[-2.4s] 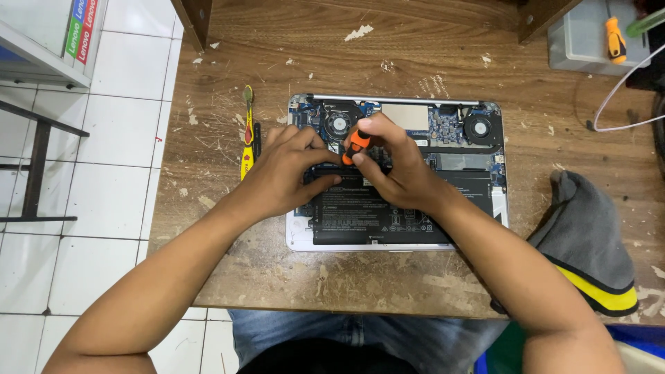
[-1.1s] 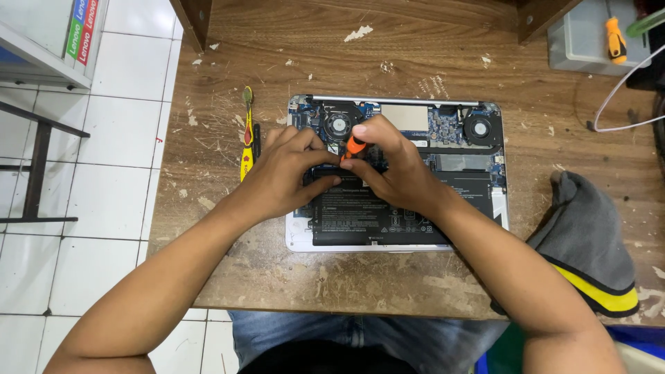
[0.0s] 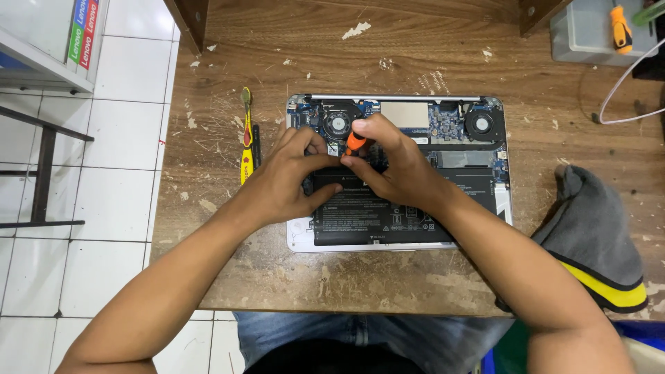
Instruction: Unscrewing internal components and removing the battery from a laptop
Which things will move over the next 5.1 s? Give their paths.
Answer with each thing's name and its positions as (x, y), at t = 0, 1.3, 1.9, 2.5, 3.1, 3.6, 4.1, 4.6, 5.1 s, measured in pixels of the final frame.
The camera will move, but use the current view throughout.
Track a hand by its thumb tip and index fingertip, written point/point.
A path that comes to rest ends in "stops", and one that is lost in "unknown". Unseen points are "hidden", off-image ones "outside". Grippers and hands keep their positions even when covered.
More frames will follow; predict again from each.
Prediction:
orange and black screwdriver: (355, 141) (366, 125) (373, 136) (363, 143) (368, 142) (373, 146) (366, 153) (363, 150) (363, 143)
left hand: (335, 187)/(337, 168) (339, 156)/(345, 130) (375, 144)/(383, 122) (364, 150)/(371, 127) (357, 142)/(375, 125) (361, 148)/(382, 134) (367, 156)/(377, 138) (367, 152)/(373, 137) (364, 150)/(375, 128)
right hand: (349, 158)/(356, 121) (353, 149)/(371, 97) (357, 152)/(371, 90) (356, 163)/(347, 146) (357, 162)/(350, 151) (358, 159)/(357, 155) (361, 161)/(354, 151) stops

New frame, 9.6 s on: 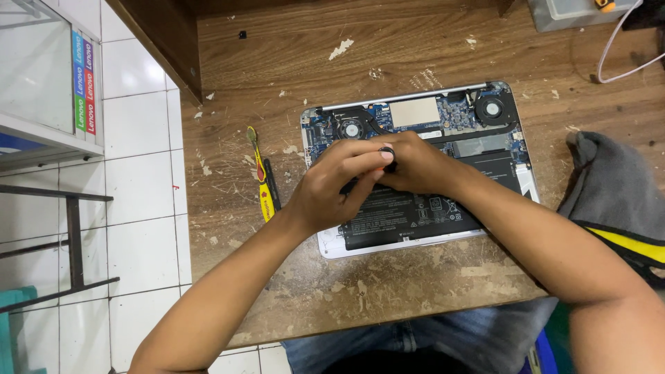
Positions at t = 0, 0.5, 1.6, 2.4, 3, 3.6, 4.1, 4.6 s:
orange and black screwdriver: (381, 163) (378, 165) (372, 168) (373, 164) (373, 166) (367, 167) (370, 169) (372, 170)
left hand: (382, 170)/(392, 154) (384, 172)/(389, 159) (383, 176)/(387, 157) (384, 170)/(390, 152) (382, 175)/(386, 158) (384, 173)/(383, 158) stops

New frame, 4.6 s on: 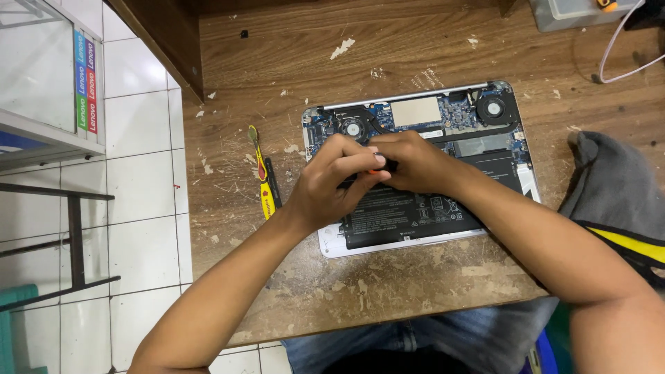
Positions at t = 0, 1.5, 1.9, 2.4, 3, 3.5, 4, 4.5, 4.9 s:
left hand: (380, 172)/(381, 159) (388, 175)/(386, 157) (382, 171)/(386, 156) (385, 170)/(392, 156) (383, 172)/(385, 159) (381, 173)/(387, 160) (382, 170)/(385, 152) (378, 165)/(386, 149) (385, 168)/(391, 150)

